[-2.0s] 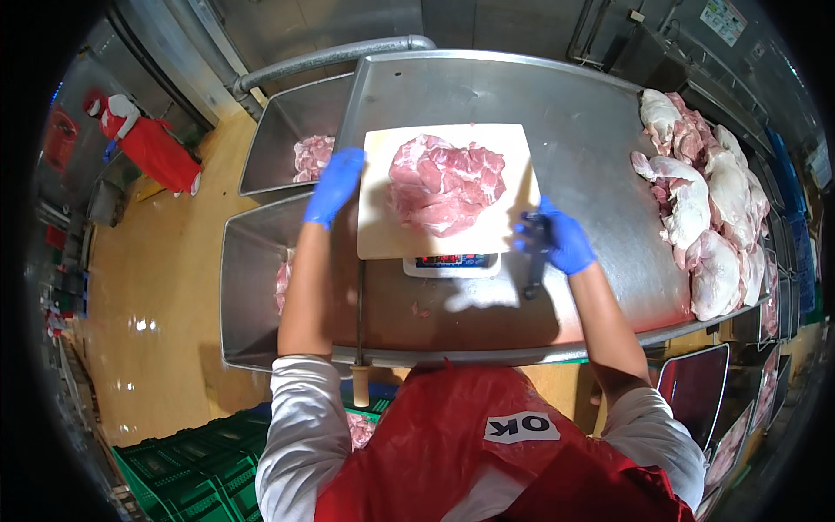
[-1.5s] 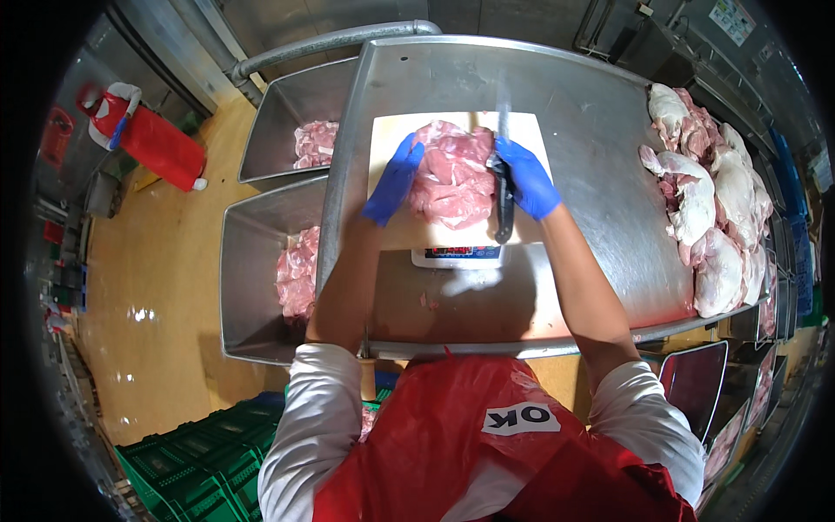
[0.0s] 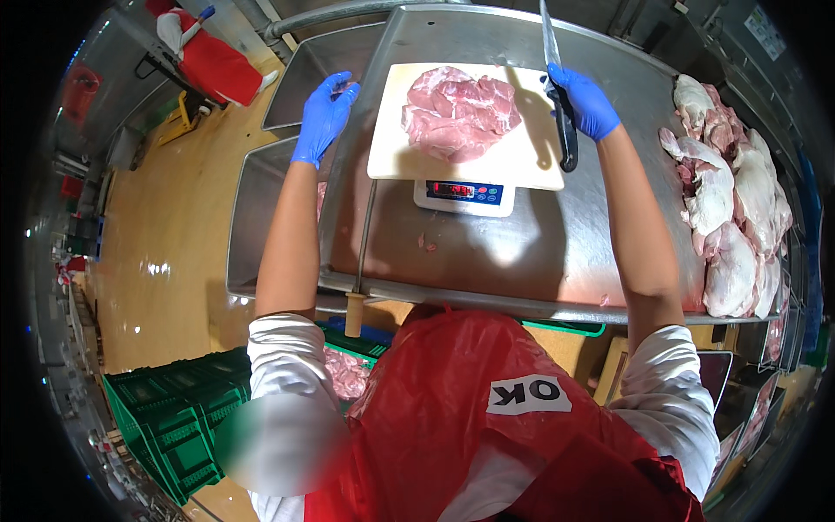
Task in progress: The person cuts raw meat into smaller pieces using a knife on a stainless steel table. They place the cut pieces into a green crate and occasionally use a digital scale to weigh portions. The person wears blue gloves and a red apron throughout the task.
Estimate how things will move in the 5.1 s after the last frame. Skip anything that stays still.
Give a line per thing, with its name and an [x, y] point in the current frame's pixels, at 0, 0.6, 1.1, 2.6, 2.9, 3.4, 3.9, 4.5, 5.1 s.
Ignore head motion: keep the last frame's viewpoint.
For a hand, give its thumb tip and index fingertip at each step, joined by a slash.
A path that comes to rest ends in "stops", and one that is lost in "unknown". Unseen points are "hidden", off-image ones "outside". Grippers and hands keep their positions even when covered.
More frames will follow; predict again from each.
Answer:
black-handled knife: [556, 85] [544, 139] [473, 151] [654, 323] [676, 343] [731, 314] [732, 310] [694, 189] [689, 340]
trimmed lean meat slab: [459, 114] [458, 113] [418, 156] hidden hidden hidden hidden hidden hidden
large boneless pork leg: [729, 269] [729, 269] [729, 269] [729, 269] [729, 269] [726, 275] [723, 271] [688, 246] [671, 239]
left hand: [355, 87]/[349, 77] [415, 87]/[419, 91] [394, 174]/[373, 125] [562, 288]/[575, 287] [655, 273]/[663, 265] [734, 244]/[732, 224] [716, 228]/[711, 230] [656, 211]/[658, 217] [644, 232]/[638, 185]
right hand: [549, 65]/[545, 79] [546, 108]/[531, 117] [465, 125]/[454, 126] [657, 320]/[649, 323] [679, 341]/[671, 341] [733, 312]/[729, 309] [735, 310]/[731, 304] [693, 208]/[688, 211] [690, 337]/[683, 335]

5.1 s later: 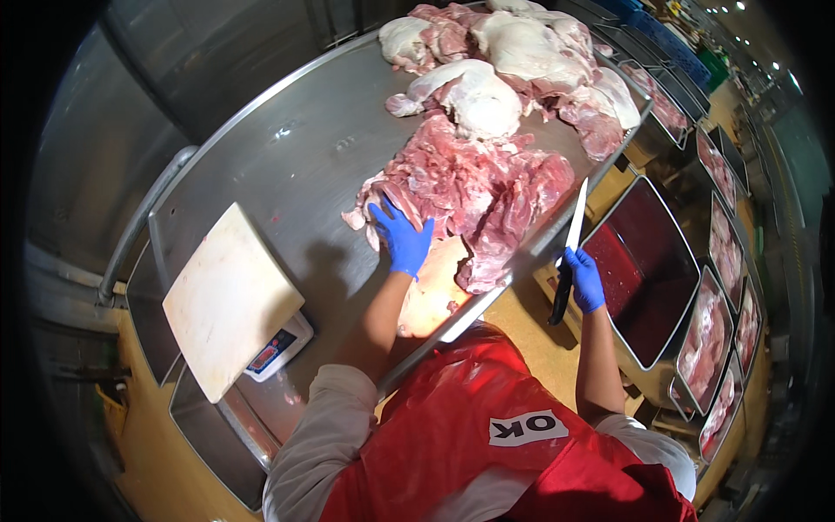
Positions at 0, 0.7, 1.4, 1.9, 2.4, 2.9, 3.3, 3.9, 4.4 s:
black-handled knife: [570, 252] [564, 225] [449, 158] [507, 164] [516, 214] [469, 219] [474, 244] [495, 253] [429, 234]
large boneless pork leg: [463, 196] [461, 184] [418, 183] [428, 177] [436, 181] stops
left hand: [432, 220]/[385, 194] [455, 177]/[441, 148] [442, 238]/[416, 224] [438, 205]/[403, 196] [458, 269]/[440, 239] [445, 226]/[432, 217] [440, 233]/[417, 216] [385, 265]/[371, 255] [391, 276]/[376, 268]
right hand: [568, 249]/[559, 254] [562, 223]/[554, 227] [443, 158]/[443, 160] [502, 164]/[496, 165] [512, 218]/[507, 208] [478, 229]/[481, 227] [498, 255]/[498, 250] [513, 259]/[510, 252] [434, 235]/[435, 233]

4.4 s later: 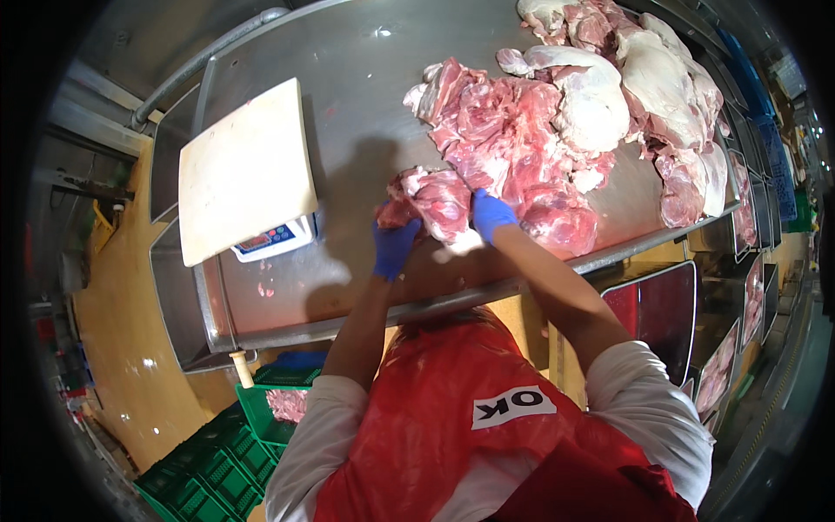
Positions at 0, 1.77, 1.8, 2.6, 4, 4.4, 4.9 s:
black-handled knife: [475, 198] [433, 259] [430, 258] [446, 282] [452, 266] [437, 261] [493, 274]
dark red shank meat piece: [428, 204] [393, 244] [393, 244] [383, 227] [388, 174] [381, 183] [379, 218]
left hand: [416, 220]/[406, 206] [394, 267]/[385, 248] [395, 269]/[386, 252] [392, 229]/[400, 209] [440, 158]/[445, 160] [412, 152]/[428, 140] [369, 206]/[378, 183]
right hand: [478, 202]/[481, 199] [449, 275]/[446, 266] [447, 274]/[444, 266] [429, 270]/[425, 270] [433, 249]/[435, 262] [408, 236]/[411, 249] [485, 271]/[483, 273]

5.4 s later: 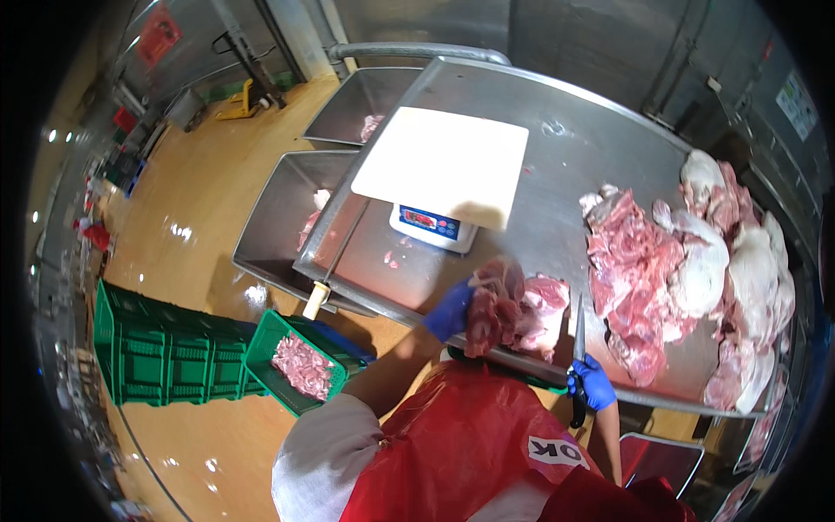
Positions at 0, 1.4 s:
black-handled knife: [578, 359] [638, 388]
fatty meat offcut: [540, 315] [448, 76]
left hand: [484, 284]/[494, 268] [425, 40]/[421, 49]
right hand: [575, 361]/[572, 359] [635, 389]/[630, 388]

